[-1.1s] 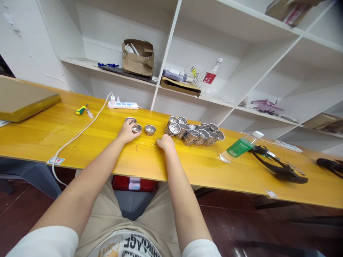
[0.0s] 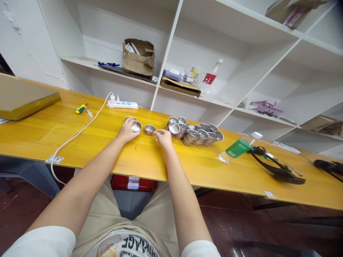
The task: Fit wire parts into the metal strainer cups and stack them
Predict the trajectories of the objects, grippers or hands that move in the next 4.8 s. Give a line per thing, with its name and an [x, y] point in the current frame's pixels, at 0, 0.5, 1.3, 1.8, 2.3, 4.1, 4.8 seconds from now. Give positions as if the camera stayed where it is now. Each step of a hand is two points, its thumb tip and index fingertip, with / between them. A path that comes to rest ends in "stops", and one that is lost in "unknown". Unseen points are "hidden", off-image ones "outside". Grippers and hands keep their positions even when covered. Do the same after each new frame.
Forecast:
metal strainer cup: [136, 127] [140, 129] [144, 132] [146, 134] [146, 137] [156, 126] [143, 123]
left hand: [139, 131]/[137, 123] [143, 134]/[141, 122] [146, 139]/[147, 126] [147, 140]/[149, 127] [148, 143]/[151, 129] [141, 127]/[140, 125] [135, 127]/[134, 122]
right hand: [154, 132]/[155, 132] [156, 124]/[158, 132] [151, 125]/[154, 134] [151, 127]/[154, 135] [149, 131]/[154, 137] [156, 127]/[158, 129] [152, 131]/[156, 125]

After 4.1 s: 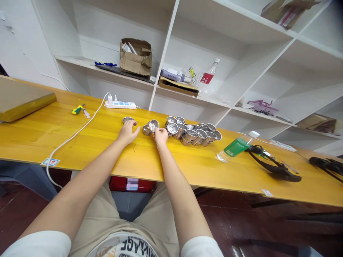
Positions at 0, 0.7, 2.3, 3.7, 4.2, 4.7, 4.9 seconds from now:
metal strainer cup: [153, 126] [140, 123] stops
metal strainer cup: [128, 121] [128, 122] [128, 127] [130, 128] stops
left hand: [139, 127]/[137, 125] [133, 127]/[132, 123] [132, 128]/[127, 127] [134, 131]/[130, 128] stops
right hand: [154, 128]/[156, 129] [150, 132]/[154, 126] [143, 145]/[144, 143] unknown

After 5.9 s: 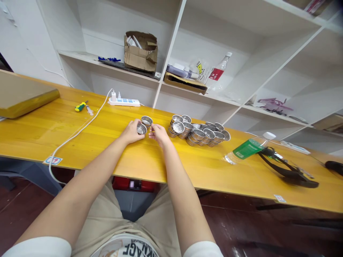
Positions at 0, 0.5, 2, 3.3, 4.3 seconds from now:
metal strainer cup: [141, 129] [144, 130] [145, 131] [147, 114] [125, 107]
left hand: [143, 135]/[142, 124] [146, 138]/[146, 122] [148, 137]/[149, 123] [131, 118]/[129, 118] [125, 119]/[127, 126]
right hand: [152, 125]/[151, 128] [148, 123]/[149, 127] [149, 126]/[153, 132] [152, 116]/[152, 117] [124, 116]/[135, 104]

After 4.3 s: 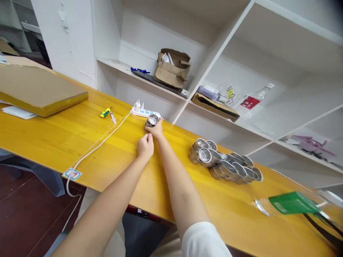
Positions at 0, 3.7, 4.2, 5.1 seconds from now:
metal strainer cup: [152, 121] [144, 109] stops
right hand: [146, 128]/[159, 117] outside/[156, 234] [146, 198]/[145, 189] [198, 168]/[202, 162]

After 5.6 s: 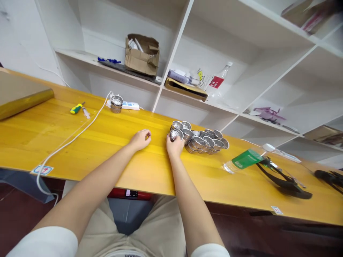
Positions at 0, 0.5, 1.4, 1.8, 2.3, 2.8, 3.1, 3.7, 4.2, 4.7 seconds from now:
metal strainer cup: hidden [146, 136] [147, 139] [146, 138] [157, 140] [160, 146] [160, 143] [155, 142] [139, 136] [141, 136]
metal strainer cup: [176, 135] [152, 132] [156, 135] [156, 133] [160, 134] stops
metal strainer cup: hidden [149, 134] [156, 140] [156, 139] [163, 141] hidden hidden hidden [160, 142] [160, 142]
left hand: [150, 138]/[151, 137] [141, 132]/[144, 125] [146, 139]/[144, 132] [146, 137]/[142, 131] [150, 141]/[151, 125] [152, 140]/[156, 130] [151, 139]/[155, 130] [152, 142]/[154, 128] [142, 135]/[136, 127] [144, 134]/[139, 126]
right hand: [168, 137]/[172, 139] [144, 136]/[150, 138] [150, 137]/[155, 139] [152, 138]/[155, 138] [156, 134]/[161, 129] [154, 136]/[152, 135] [150, 136]/[153, 144] [162, 129]/[161, 140] [157, 132]/[154, 137] [150, 139]/[148, 143]

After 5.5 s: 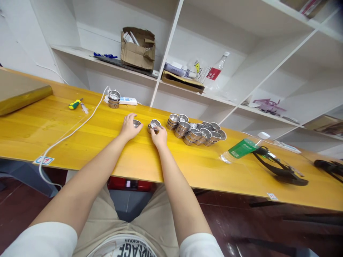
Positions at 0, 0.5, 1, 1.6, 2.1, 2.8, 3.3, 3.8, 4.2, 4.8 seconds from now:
metal strainer cup: [155, 126] [148, 120] [147, 123] [148, 126] [139, 118] [135, 121] stops
left hand: [141, 125]/[138, 116] [147, 129]/[146, 114] [147, 128]/[148, 118] [148, 131]/[151, 121] [144, 123]/[138, 112] [140, 126]/[134, 119] [139, 125]/[134, 117] [139, 124]/[134, 117] [139, 124]/[135, 118] [138, 124]/[136, 112]
right hand: [151, 129]/[153, 128] [145, 126]/[145, 125] [145, 125]/[148, 132] [149, 123]/[153, 132] [172, 117]/[167, 128] [147, 131]/[145, 134] [145, 133]/[143, 135] [150, 133]/[150, 132] stops

